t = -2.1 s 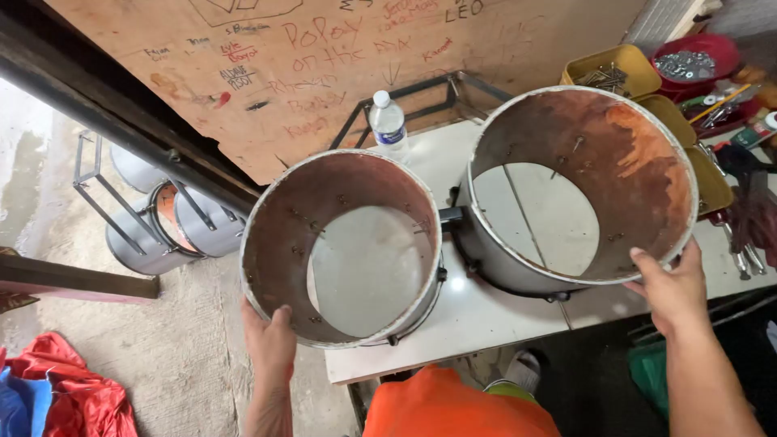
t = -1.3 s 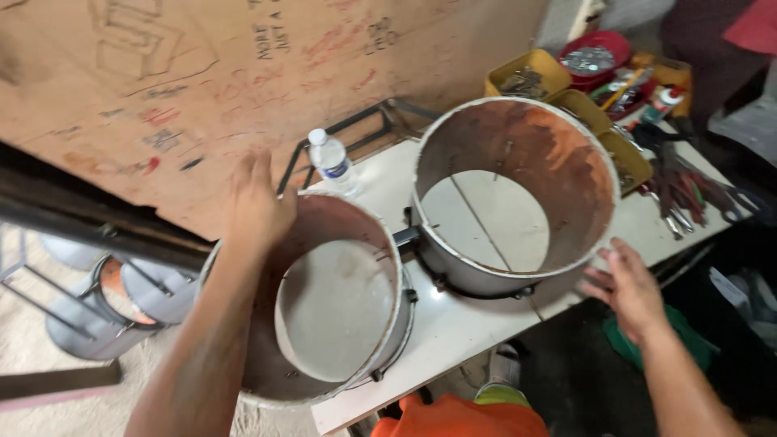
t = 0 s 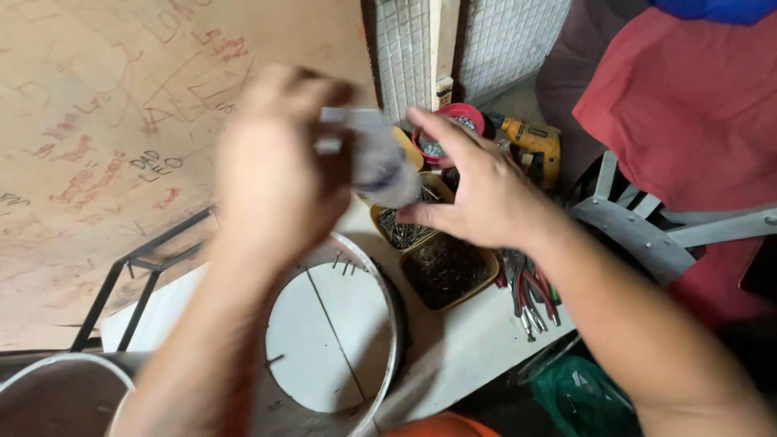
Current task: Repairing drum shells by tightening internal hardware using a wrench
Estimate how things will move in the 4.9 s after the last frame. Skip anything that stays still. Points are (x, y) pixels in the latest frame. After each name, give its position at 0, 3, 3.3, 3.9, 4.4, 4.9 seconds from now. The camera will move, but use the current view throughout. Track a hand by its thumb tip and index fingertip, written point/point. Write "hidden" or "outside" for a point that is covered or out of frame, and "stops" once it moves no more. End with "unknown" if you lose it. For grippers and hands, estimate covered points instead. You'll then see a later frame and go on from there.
clear plastic water bottle with blue label: (379, 158) (526, 82) stops
small silver wrench: hidden (481, 220) (482, 221) (325, 271) (339, 274) (335, 281)
left hand: (341, 152)/(354, 100) (280, 407)/(278, 414) (278, 400)/(273, 404) (326, 278)/(341, 286) (342, 288)/(354, 280) (339, 293)/(348, 289)
right hand: (404, 216)/(417, 111) (487, 234)/(496, 236) (480, 236)/(498, 234) (332, 294)/(329, 287) (331, 246)/(330, 242) (324, 239)/(321, 242)

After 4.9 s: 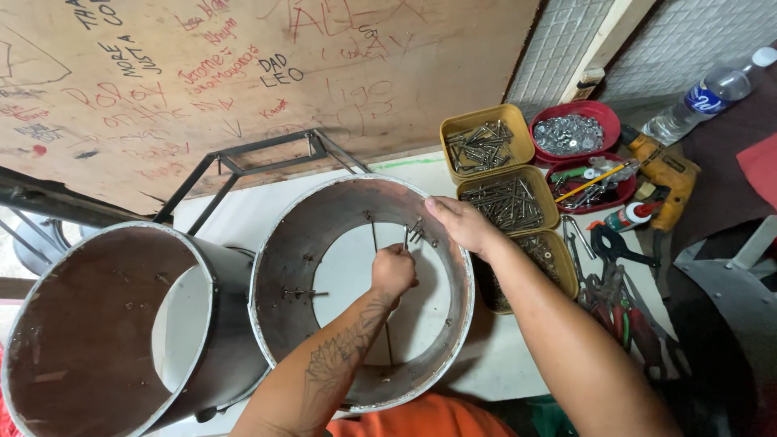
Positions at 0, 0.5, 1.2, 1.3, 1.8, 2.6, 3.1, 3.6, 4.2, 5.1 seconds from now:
small silver wrench: (406, 242) (412, 248) (410, 247) (409, 247) (434, 253) (435, 256) (435, 257) (421, 244) (400, 243) (386, 229)
left hand: (406, 255)/(414, 254) (416, 265)/(414, 269) (417, 266)/(417, 268) (413, 267)/(416, 270) (436, 248)/(440, 245) (443, 254)/(439, 249) (441, 250)/(437, 253) (428, 248)/(419, 252) (407, 247)/(406, 256) (381, 220)/(390, 229)

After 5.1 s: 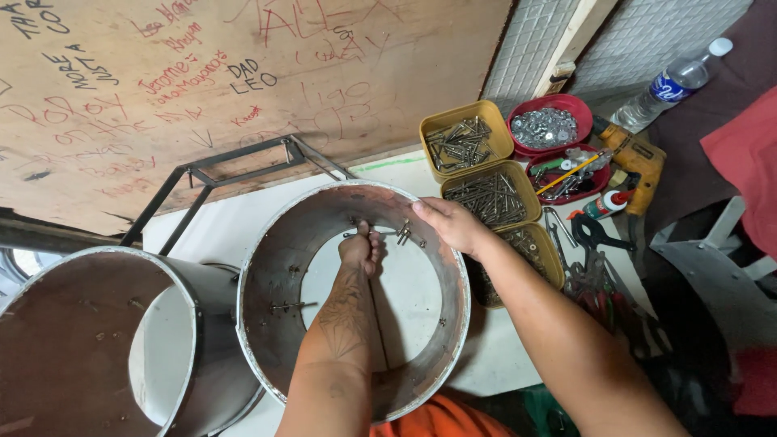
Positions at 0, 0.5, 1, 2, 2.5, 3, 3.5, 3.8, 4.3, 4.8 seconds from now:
small silver wrench: (370, 233) (372, 229) (370, 225) (373, 223) (394, 227) (374, 225) (371, 226) (372, 223) (370, 225) (377, 220)
left hand: (365, 224)/(375, 232) (370, 222)/(377, 227) (372, 221)/(377, 223) (382, 219)/(382, 232) (405, 230)/(399, 238) (377, 221)/(377, 237) (373, 223)/(377, 224) (380, 220)/(381, 223) (385, 220)/(388, 228) (384, 218)/(386, 230)

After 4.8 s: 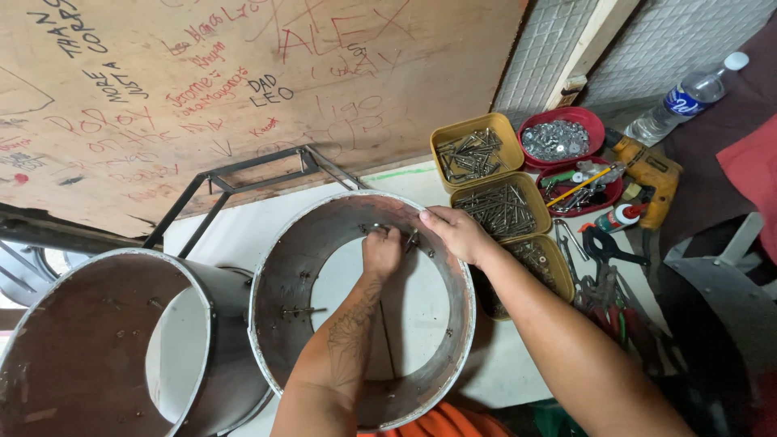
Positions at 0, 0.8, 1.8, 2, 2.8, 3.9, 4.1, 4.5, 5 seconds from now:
small silver wrench: (388, 231) (406, 231) (374, 227) (376, 225) (377, 223) (377, 221) (380, 220) stops
left hand: (395, 228)/(397, 240) (417, 238)/(409, 247) (369, 217)/(379, 226) (371, 214)/(383, 222) (369, 214)/(379, 220) (387, 215)/(389, 225) (389, 216)/(385, 231) (394, 219)/(387, 231) (396, 216)/(389, 229)

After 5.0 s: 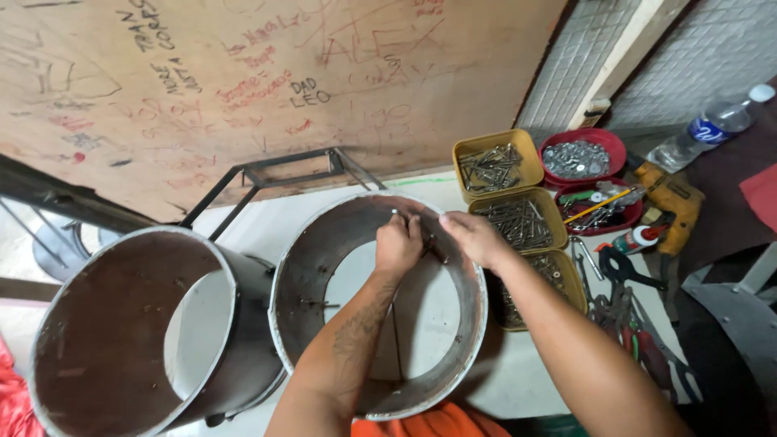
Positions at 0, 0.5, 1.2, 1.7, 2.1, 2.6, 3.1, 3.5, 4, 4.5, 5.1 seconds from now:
small silver wrench: (404, 222) (396, 228) (385, 255) (331, 288) (350, 293) (344, 286) (336, 293) (338, 292) (340, 286) (337, 291) (336, 297)
left hand: (417, 219)/(408, 231) (403, 237)/(394, 240) (385, 257)/(391, 268) (332, 282)/(333, 286) (307, 308)/(307, 297) (234, 286)/(232, 283) (240, 291)/(226, 280) (241, 290)/(239, 290) (239, 295)/(235, 293) stops
right hand: (438, 218)/(433, 218) outside outside (362, 314)/(360, 302) (337, 301)/(334, 306) (335, 289)/(334, 288) (325, 304)/(326, 296) (330, 300)/(328, 292) (332, 295)/(330, 286) (330, 303)/(329, 294) (330, 308)/(328, 299)

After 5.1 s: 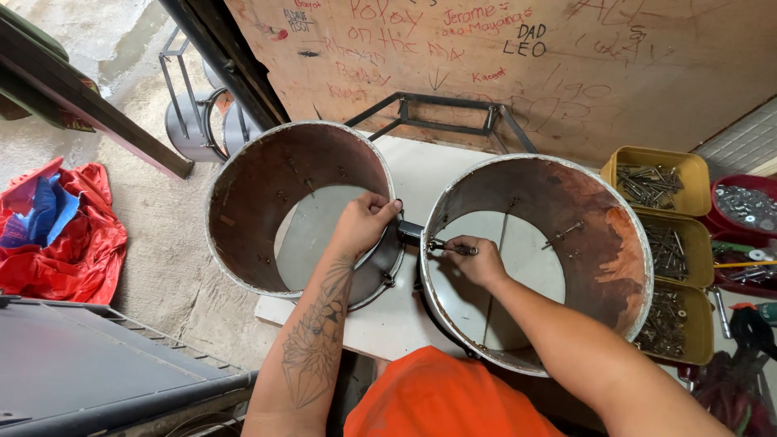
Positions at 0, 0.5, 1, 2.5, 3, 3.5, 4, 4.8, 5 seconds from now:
small silver wrench: (455, 248) (446, 259) (446, 250) (436, 268) (439, 279) (441, 261) (441, 255) (441, 278) (441, 271)
left hand: (400, 206)/(389, 207) (400, 207)/(389, 208) (399, 207)/(390, 209) (400, 223)/(389, 213) stops
right hand: (446, 255)/(446, 247) (441, 263)/(436, 256) (442, 256)/(438, 249) (448, 291)/(442, 286) (448, 294)/(447, 295) (449, 275)/(445, 261) (450, 269)/(447, 265) (447, 284)/(438, 277) (442, 282)/(440, 276)

